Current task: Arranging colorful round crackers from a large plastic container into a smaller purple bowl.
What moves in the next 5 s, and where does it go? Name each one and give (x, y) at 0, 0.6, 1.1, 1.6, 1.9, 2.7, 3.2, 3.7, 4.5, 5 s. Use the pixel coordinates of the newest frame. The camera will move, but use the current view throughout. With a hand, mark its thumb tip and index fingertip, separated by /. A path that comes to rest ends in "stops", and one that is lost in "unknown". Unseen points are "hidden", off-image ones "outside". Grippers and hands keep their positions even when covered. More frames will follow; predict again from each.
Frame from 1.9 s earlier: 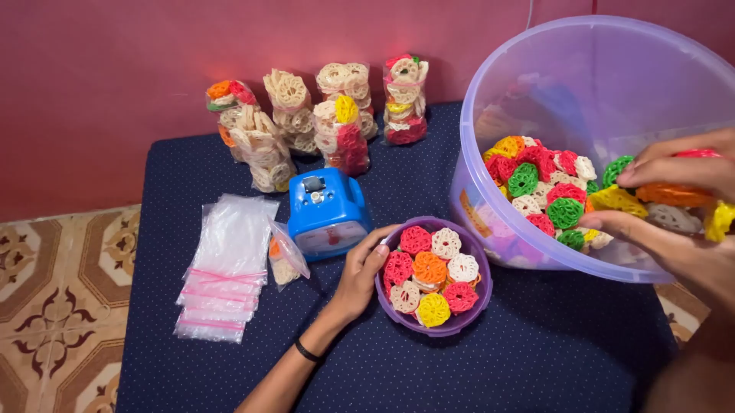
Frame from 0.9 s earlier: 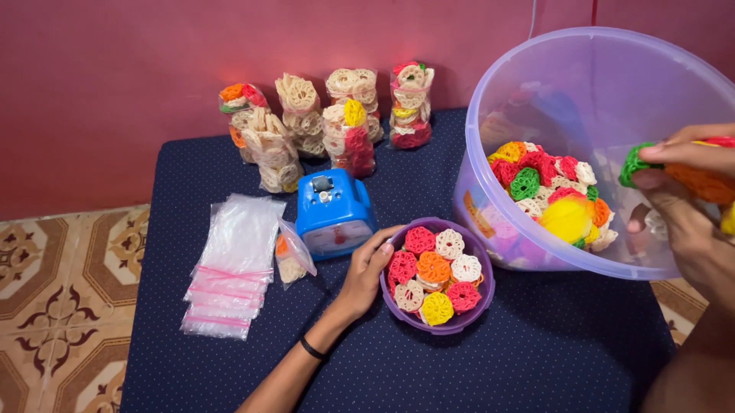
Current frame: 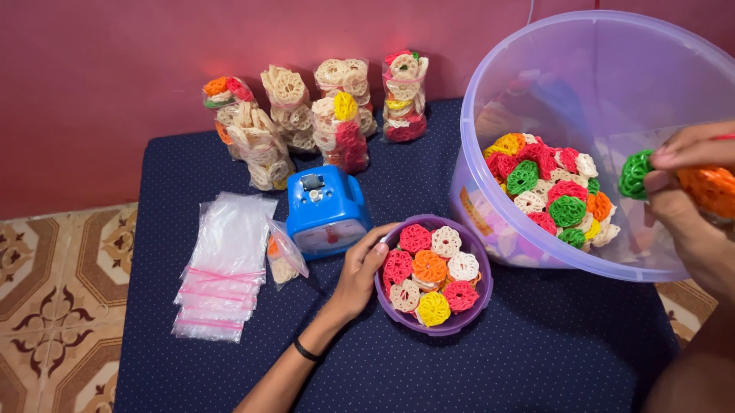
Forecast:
handful of colorful round crackers: (689, 184) (684, 200) (693, 192) (704, 195) (695, 194) (675, 203) (667, 200) (664, 199) (670, 213) (684, 215)
right hand: (656, 181)/(657, 157) (626, 198)/(627, 189) (679, 173)/(683, 161) (677, 164)/(663, 154) (682, 174)/(657, 161) (601, 195)/(612, 176) (600, 184)/(646, 176) (597, 183)/(623, 180) (622, 212)/(629, 194) (607, 184)/(625, 204)

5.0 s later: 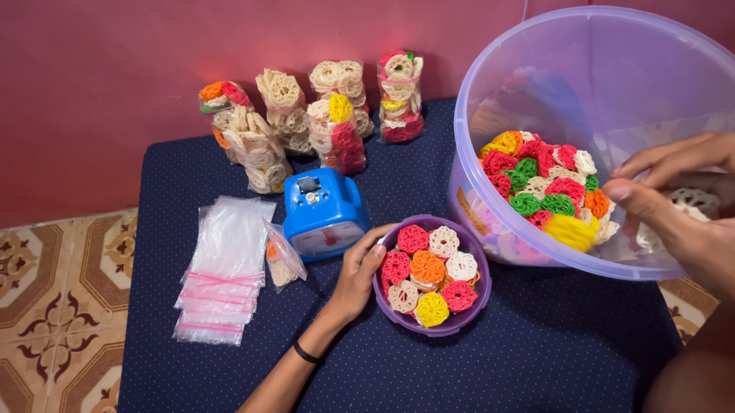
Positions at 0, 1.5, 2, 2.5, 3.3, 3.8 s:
handful of colorful round crackers: (682, 211) (698, 198) (721, 198) (694, 192) (675, 193) outside
right hand: (605, 181)/(623, 201) (604, 193)/(636, 194) (662, 159)/(676, 143) (598, 188)/(644, 146) (580, 191)/(619, 167) (734, 173)/(713, 194)

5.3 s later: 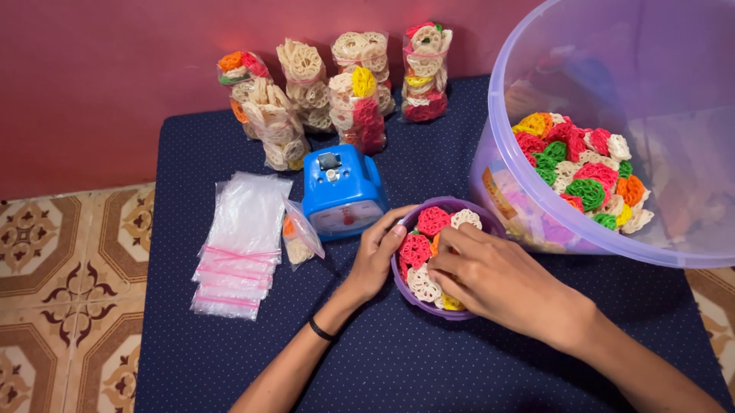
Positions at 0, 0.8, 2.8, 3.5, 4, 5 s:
right hand: (431, 278)/(435, 273) (434, 286)/(424, 272) outside/(705, 218) (518, 198)/(496, 142) (540, 192)/(504, 150) (505, 175)/(496, 160)

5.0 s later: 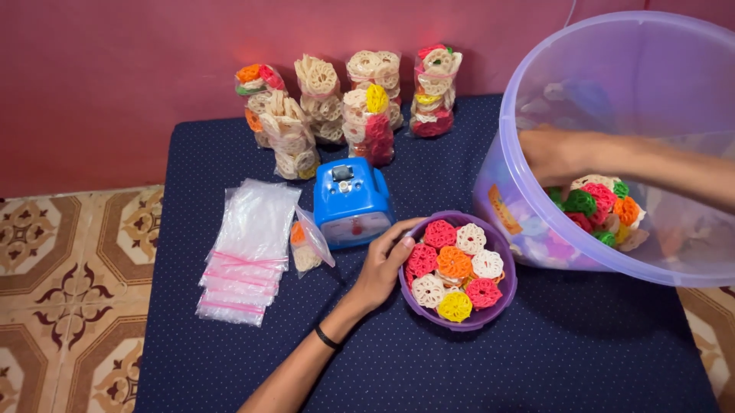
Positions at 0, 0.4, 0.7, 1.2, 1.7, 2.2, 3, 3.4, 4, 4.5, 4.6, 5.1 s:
handful of red, orange, yellow and white crackers: hidden (671, 158) (692, 183) (698, 185) (701, 182) (703, 178) (711, 180) stops
right hand: (516, 192)/(507, 177) (624, 182)/(625, 133) (639, 195)/(678, 153) (649, 188)/(691, 152) (649, 184)/(686, 151) (650, 183)/(687, 151) (651, 181)/(690, 153) (653, 181)/(690, 151) (654, 180)/(686, 152) (654, 181)/(686, 151) (650, 182)/(688, 151) (650, 186)/(686, 153)

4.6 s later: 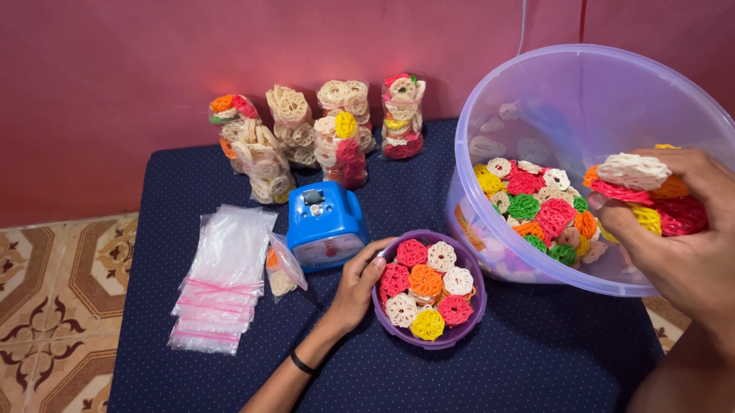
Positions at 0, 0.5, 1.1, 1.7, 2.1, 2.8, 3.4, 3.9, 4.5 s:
right hand: (595, 197)/(624, 167) (595, 200)/(623, 169) (595, 197)/(620, 169) (600, 202)/(627, 167) (601, 195)/(631, 165) (591, 207)/(611, 172) (588, 210)/(612, 177) (591, 208)/(613, 179) (589, 206)/(613, 173)

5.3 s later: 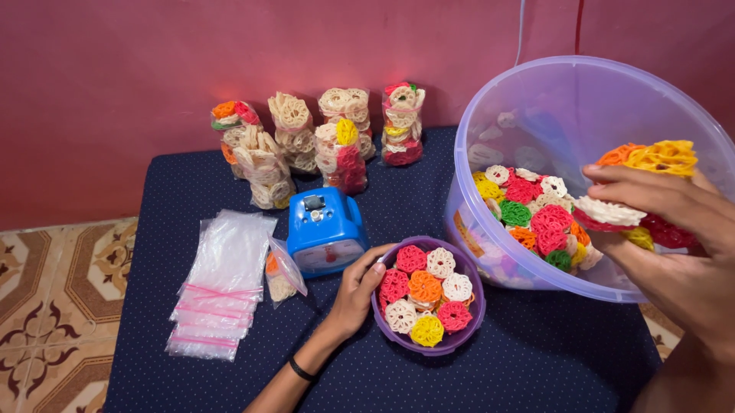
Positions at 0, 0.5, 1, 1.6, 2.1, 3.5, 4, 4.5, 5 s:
handful of red, orange, yellow and white crackers: (637, 197) (632, 200) (631, 202) (628, 200) (628, 203) (635, 200) (643, 204) (659, 211) (652, 211)
right hand: (579, 223)/(593, 194) (587, 214)/(590, 186) (588, 221)/(590, 190) (584, 216)/(594, 183) (586, 212)/(600, 181) (598, 213)/(607, 183) (600, 201)/(613, 182) (615, 214)/(639, 165) (613, 219)/(617, 175)

